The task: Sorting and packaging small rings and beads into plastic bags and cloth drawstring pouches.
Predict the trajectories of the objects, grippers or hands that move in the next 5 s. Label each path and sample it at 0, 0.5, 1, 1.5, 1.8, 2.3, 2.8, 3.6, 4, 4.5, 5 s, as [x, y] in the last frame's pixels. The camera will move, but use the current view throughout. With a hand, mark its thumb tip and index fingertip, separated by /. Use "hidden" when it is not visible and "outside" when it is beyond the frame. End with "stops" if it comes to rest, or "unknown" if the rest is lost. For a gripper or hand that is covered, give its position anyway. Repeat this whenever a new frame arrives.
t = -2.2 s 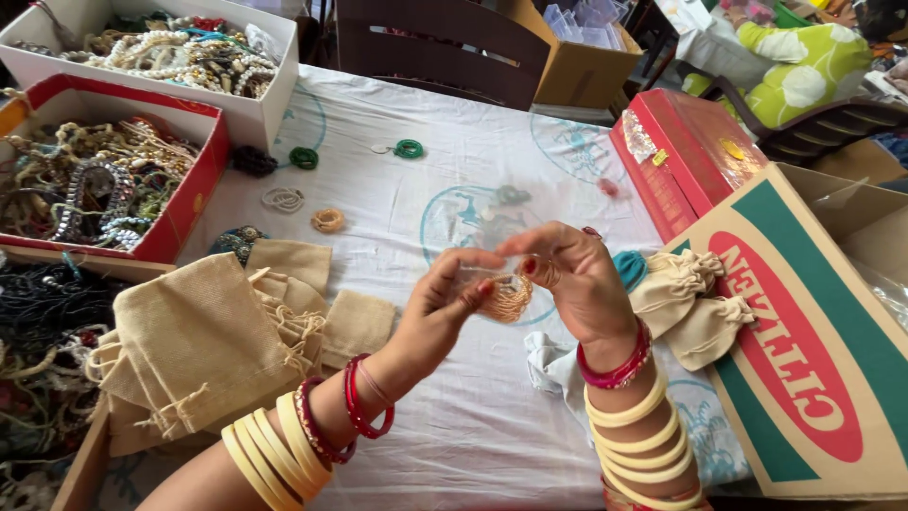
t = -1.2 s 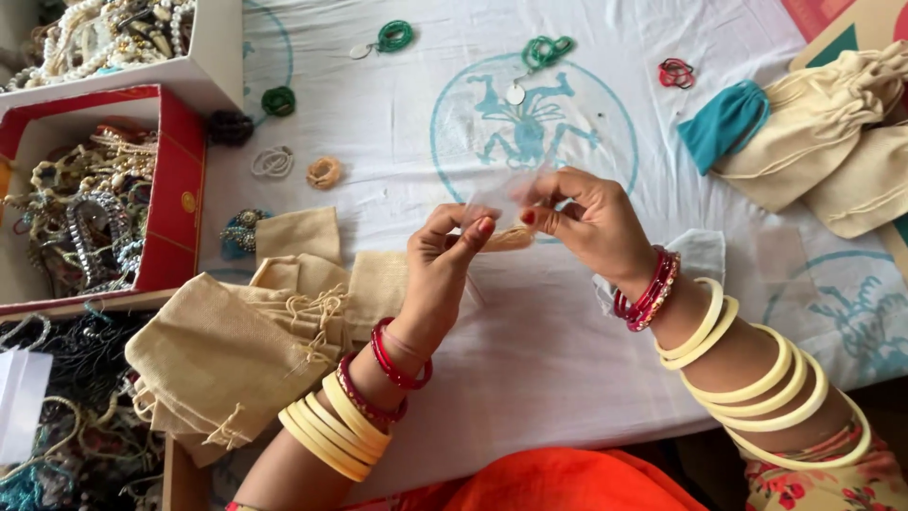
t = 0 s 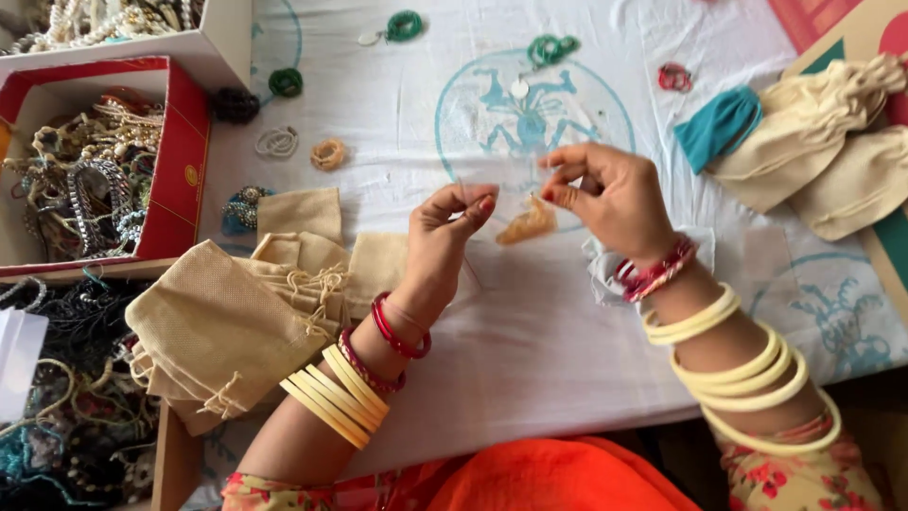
clear bag of golden beads: [522, 216] [523, 227] [526, 204] [526, 256] [518, 252] [516, 239] [488, 229] [505, 206] [505, 221] [514, 222] [503, 202]
left hand: [487, 208]/[488, 206] [502, 215]/[502, 212] [500, 211]/[503, 201] [498, 281]/[515, 276] [514, 303]/[509, 285] [498, 242]/[500, 246] [472, 224]/[450, 204] [484, 223]/[475, 210] [448, 205]/[452, 190] [441, 200]/[461, 194] [486, 223]/[465, 187]
right hand: [546, 198]/[544, 174] [542, 207]/[533, 184] [553, 199]/[548, 190] [553, 265]/[535, 260] [546, 272]/[532, 264] [534, 249]/[527, 190] [517, 260]/[479, 233] [524, 222]/[515, 203] [525, 229]/[516, 210] [529, 234]/[521, 218] [531, 213]/[528, 189]

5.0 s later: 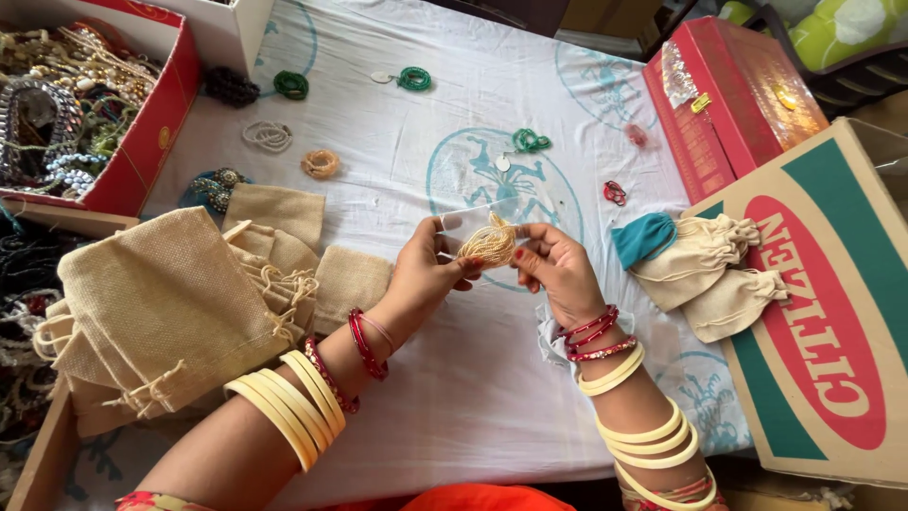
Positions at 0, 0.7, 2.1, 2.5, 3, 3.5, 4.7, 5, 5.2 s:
clear bag of golden beads: [485, 243] [510, 247] [696, 299] [692, 356] [674, 355] stops
small clear zip bag: hidden hidden hidden hidden hidden [422, 318] [466, 260] [474, 263] [474, 272]
left hand: [475, 255]/[459, 219] [480, 246]/[467, 212] [491, 259]/[485, 244] [492, 261]/[488, 246] [483, 250]/[479, 238] [443, 213]/[440, 200] [473, 271]/[460, 269] stops
right hand: [515, 257]/[510, 237] [524, 254]/[515, 243] [724, 311]/[725, 285] [726, 364]/[730, 344] [551, 310]/[553, 277] [444, 326]/[441, 290] [482, 282]/[481, 249] [488, 268]/[488, 245] [493, 269]/[496, 247]

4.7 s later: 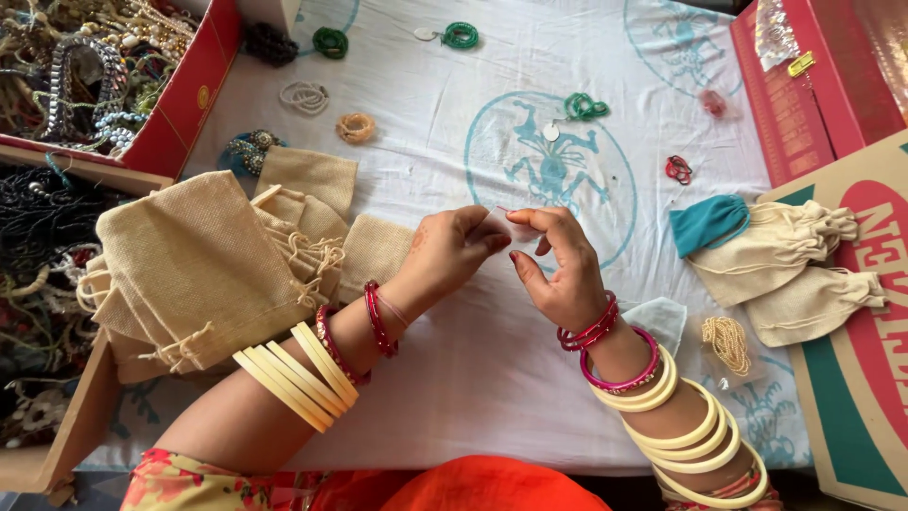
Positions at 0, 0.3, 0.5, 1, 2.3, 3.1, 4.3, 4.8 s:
small clear zip bag: [499, 227] [508, 231] [507, 240] [514, 239] [496, 249] [515, 231] [523, 244] [513, 236]
left hand: [506, 238]/[493, 236] [512, 238]/[496, 241] [510, 241]/[493, 239] [512, 247]/[506, 236] [512, 250]/[482, 242] [521, 243]/[511, 217] [532, 270]/[518, 221] [517, 259]/[511, 206]
right hand: [515, 251]/[515, 215] [522, 237]/[523, 212] [526, 238]/[530, 215] [528, 234]/[525, 230] [518, 256]/[513, 245] [528, 242]/[522, 235] [549, 246]/[547, 230] [664, 180]/[675, 154]

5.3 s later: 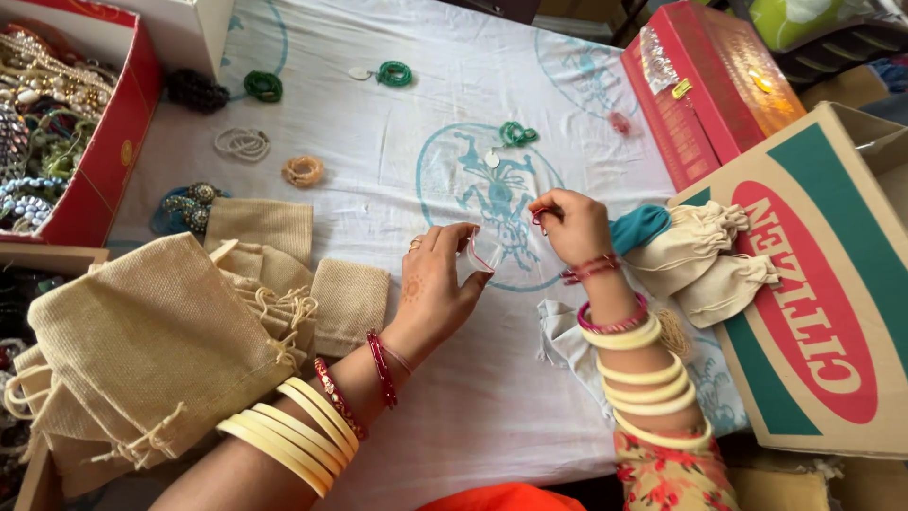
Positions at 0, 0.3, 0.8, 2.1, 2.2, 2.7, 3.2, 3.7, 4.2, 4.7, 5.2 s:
red bead strand: [539, 219] [520, 245] [511, 241] hidden hidden [505, 272] [508, 280] [549, 256] [653, 285] stops
small clear zip bag: [478, 255] [479, 263] [487, 266] [504, 265] [502, 263] [507, 256] [509, 268] [554, 247] [652, 275] [664, 277] [664, 277]
left hand: [484, 274]/[472, 227] [484, 278]/[471, 234] [489, 288]/[483, 244] [495, 277]/[496, 255] [492, 274]/[499, 258] [482, 265]/[483, 255] [487, 264]/[483, 265] [483, 263]/[479, 258] [476, 252]/[473, 246] [404, 319]/[408, 291] [464, 269]/[450, 261]
right hand: [546, 210]/[537, 203] [520, 236]/[520, 228] [503, 239]/[506, 230] [504, 288]/[500, 267] [503, 285]/[500, 265] [520, 256]/[523, 221] [525, 252]/[524, 249] [570, 241]/[568, 229] [655, 247]/[666, 233] [486, 304]/[483, 291] [490, 298]/[496, 280]

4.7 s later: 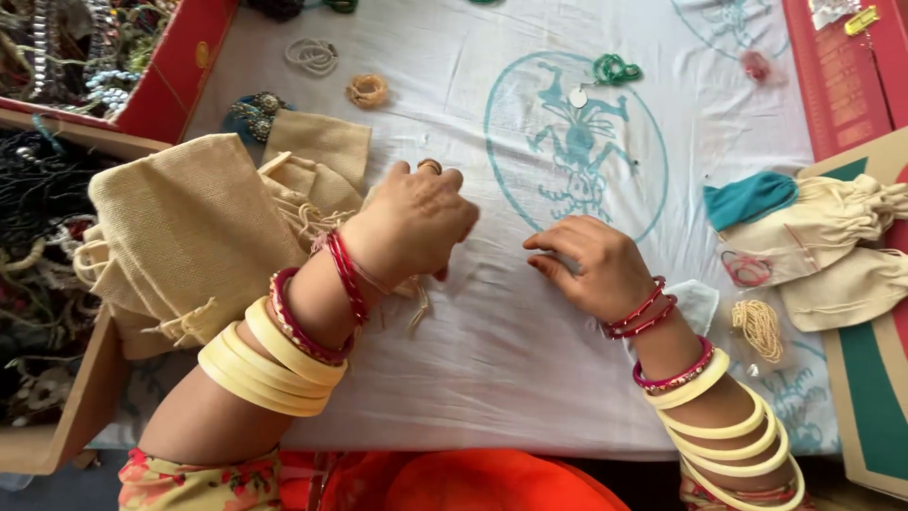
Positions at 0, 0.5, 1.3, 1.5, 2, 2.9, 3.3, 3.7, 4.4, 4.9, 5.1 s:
small clear zip bag: hidden [524, 235] [551, 308] [552, 248] [545, 225] [539, 230] [533, 235] [531, 234] [532, 230] stops
green bead necklace with silver pendant: [614, 71] [614, 71] [614, 71] [614, 71] [614, 71] [614, 71] [614, 71] [614, 71] [614, 71] [558, 147] [560, 184]
left hand: [444, 262]/[452, 234] [513, 218]/[498, 207] [510, 213]/[505, 210] [548, 227]/[512, 231] [544, 230]/[540, 225] [529, 237]/[517, 227] [554, 276]/[546, 202] [554, 260]/[547, 208] [548, 255]/[544, 205] stops
right hand: [532, 259]/[532, 244] [539, 253]/[549, 234] [554, 306]/[553, 286] [557, 257]/[566, 246] [558, 236]/[561, 213] [549, 245]/[552, 233] [562, 244]/[548, 243] [556, 250]/[550, 240] [576, 122]/[630, 54] [565, 136]/[550, 129] [571, 171]/[561, 161]

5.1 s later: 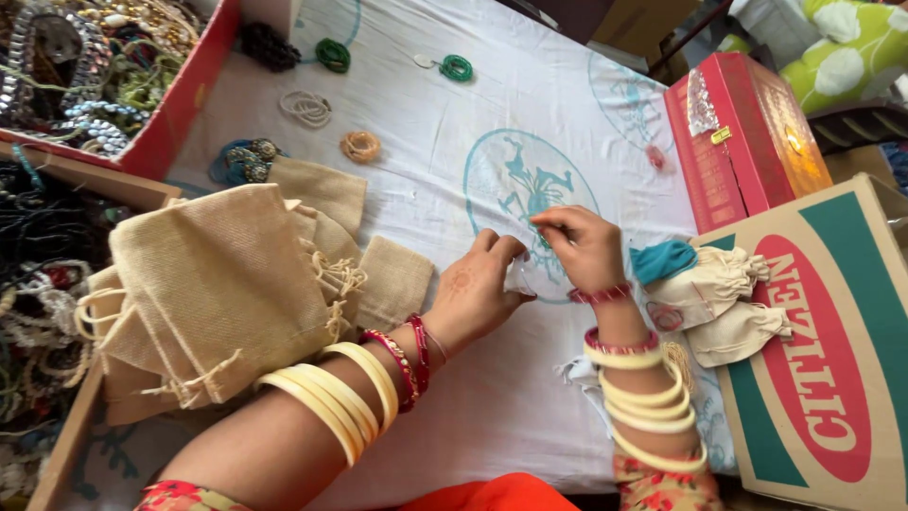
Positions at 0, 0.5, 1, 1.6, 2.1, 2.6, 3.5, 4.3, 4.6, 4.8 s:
small clear zip bag: [522, 274] [511, 281] [521, 297] [512, 295] [521, 274] [517, 275] [522, 284] [537, 265] [538, 266] [547, 261]
green bead necklace with silver pendant: [541, 238] [532, 274] [547, 292] [543, 292] [533, 266] [532, 265] [530, 282] [539, 273] [538, 273] [548, 268]
left hand: [532, 297]/[523, 253] [537, 303]/[524, 260] [537, 321]/[545, 303] [535, 323]/[538, 292] [541, 302]/[548, 255] [541, 305]/[547, 253] [536, 310]/[539, 254] [530, 285]/[526, 269] [524, 284]/[520, 268] [518, 273]/[514, 258]
right hand: [546, 228]/[538, 218] [537, 272]/[543, 268] [552, 297]/[558, 286] [538, 288]/[541, 273] [558, 291]/[550, 248] [554, 267]/[555, 258] [550, 287]/[535, 273] [554, 268]/[566, 240] [558, 266]/[558, 235] [574, 254]/[572, 239]

